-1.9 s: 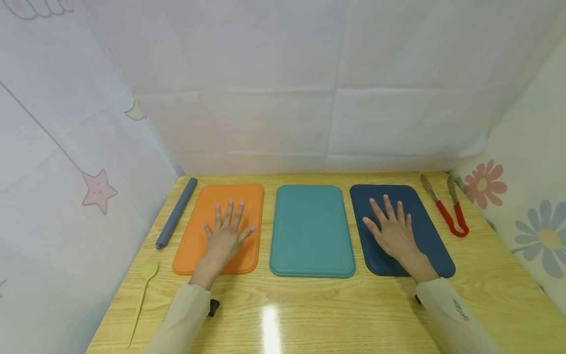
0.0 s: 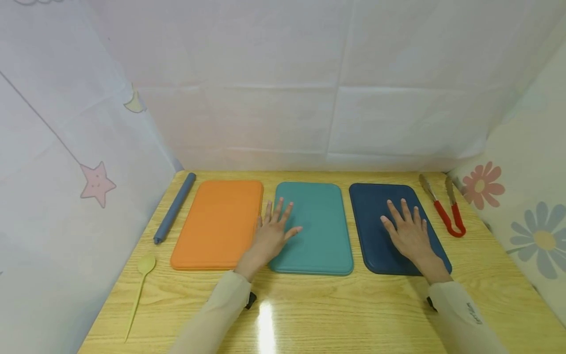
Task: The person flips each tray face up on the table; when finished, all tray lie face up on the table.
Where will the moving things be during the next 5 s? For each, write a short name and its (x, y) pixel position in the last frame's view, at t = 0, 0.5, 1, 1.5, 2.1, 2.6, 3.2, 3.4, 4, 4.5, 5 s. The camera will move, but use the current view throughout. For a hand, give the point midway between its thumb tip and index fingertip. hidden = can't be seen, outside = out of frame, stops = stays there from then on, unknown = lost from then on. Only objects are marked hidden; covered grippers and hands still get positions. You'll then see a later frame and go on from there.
left hand: (289, 215) (298, 217) (316, 215) (333, 216) (349, 221) (357, 224) (365, 226) (367, 228) stops

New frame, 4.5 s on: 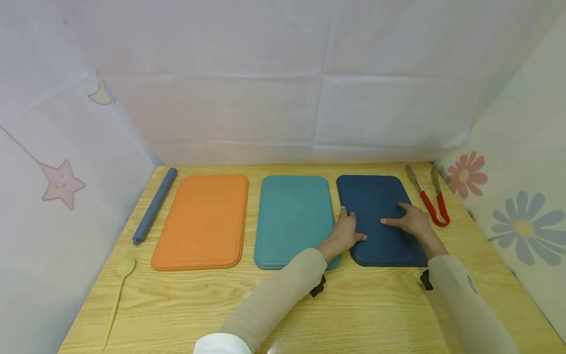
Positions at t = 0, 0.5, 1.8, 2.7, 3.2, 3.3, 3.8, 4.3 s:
dark blue tray: (383, 219) (383, 220) (389, 218) (390, 215) stops
left hand: (352, 225) (352, 224) (353, 224) (353, 222) (353, 221) (353, 221) (356, 228) (367, 242)
right hand: (385, 212) (387, 209) (415, 202) (415, 193) (417, 191) stops

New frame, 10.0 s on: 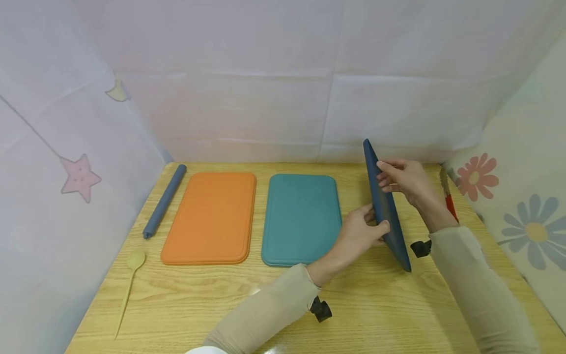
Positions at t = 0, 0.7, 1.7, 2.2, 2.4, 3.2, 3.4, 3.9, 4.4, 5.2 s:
dark blue tray: (385, 206) (385, 211) (387, 215) (391, 228) (395, 233) (399, 234) (399, 233) (396, 228) stops
left hand: (380, 212) (364, 214) (362, 215) (356, 206) (355, 208) (348, 223) (349, 221) (348, 226) stops
right hand: (373, 163) (406, 202) (401, 219) (404, 224) (408, 227) (420, 220) (421, 218) (418, 215) (418, 212) (418, 208)

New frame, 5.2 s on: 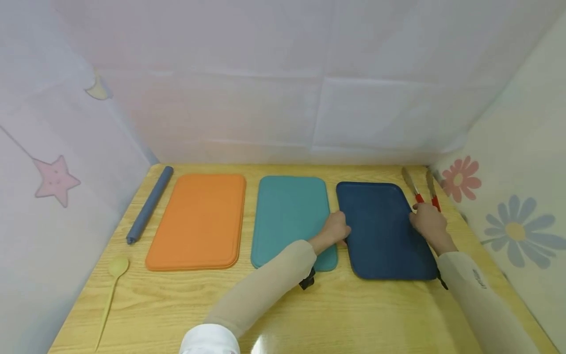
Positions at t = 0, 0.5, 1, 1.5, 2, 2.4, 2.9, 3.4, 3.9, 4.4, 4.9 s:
left hand: (338, 228) (319, 214) (281, 215) (272, 219) (266, 220) (262, 218) (261, 220) (261, 220) (261, 220) (262, 223) (265, 247)
right hand: (405, 210) (374, 206) (346, 204) (324, 206) (318, 210) (315, 212) (317, 210) (323, 205) (325, 200) (325, 193) (326, 193)

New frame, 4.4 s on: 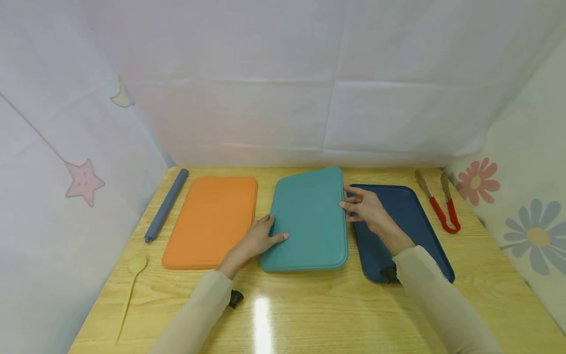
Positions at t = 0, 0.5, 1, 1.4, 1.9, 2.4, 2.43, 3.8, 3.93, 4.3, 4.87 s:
teal tray: (307, 221) (309, 220) (310, 221) (311, 219) (310, 214) (307, 211) (307, 211) (302, 204) (302, 204) (299, 204) (297, 205)
left hand: (273, 225) (276, 248) (277, 253) (272, 256) (270, 257) (275, 258) (275, 258) (283, 252) (285, 250) (285, 235) (288, 229)
right hand: (336, 195) (337, 195) (339, 194) (337, 188) (332, 178) (326, 171) (325, 171) (308, 160) (305, 160) (299, 160) (296, 162)

